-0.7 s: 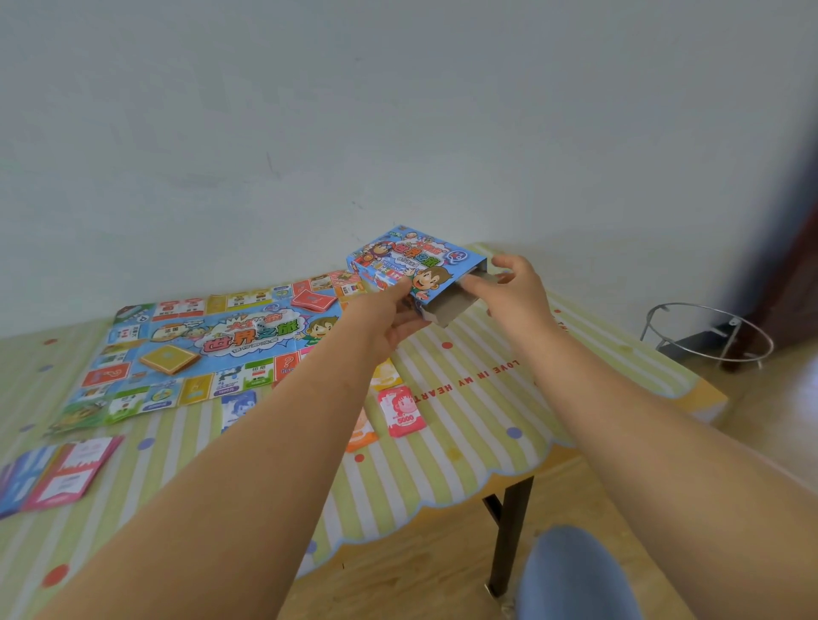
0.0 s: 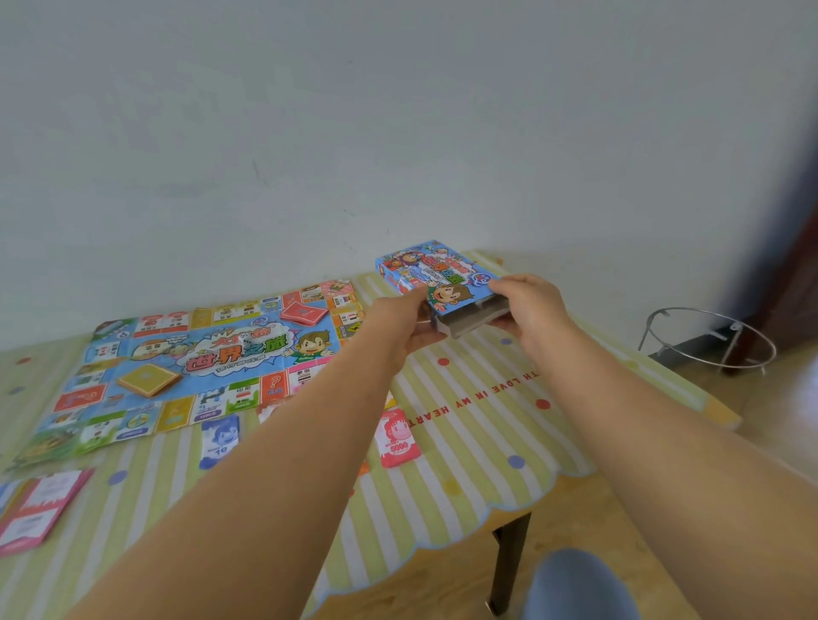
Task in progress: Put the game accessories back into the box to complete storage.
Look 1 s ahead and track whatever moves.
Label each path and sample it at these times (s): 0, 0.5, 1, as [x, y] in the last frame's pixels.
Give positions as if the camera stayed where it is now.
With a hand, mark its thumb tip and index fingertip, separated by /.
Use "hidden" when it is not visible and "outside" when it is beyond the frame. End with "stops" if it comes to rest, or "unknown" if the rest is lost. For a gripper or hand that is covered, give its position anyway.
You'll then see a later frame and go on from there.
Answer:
blue illustrated game box: [441, 281] [480, 270] [463, 266]
right hand: [489, 286]/[494, 286] [513, 272]/[519, 270] [501, 276]/[502, 275]

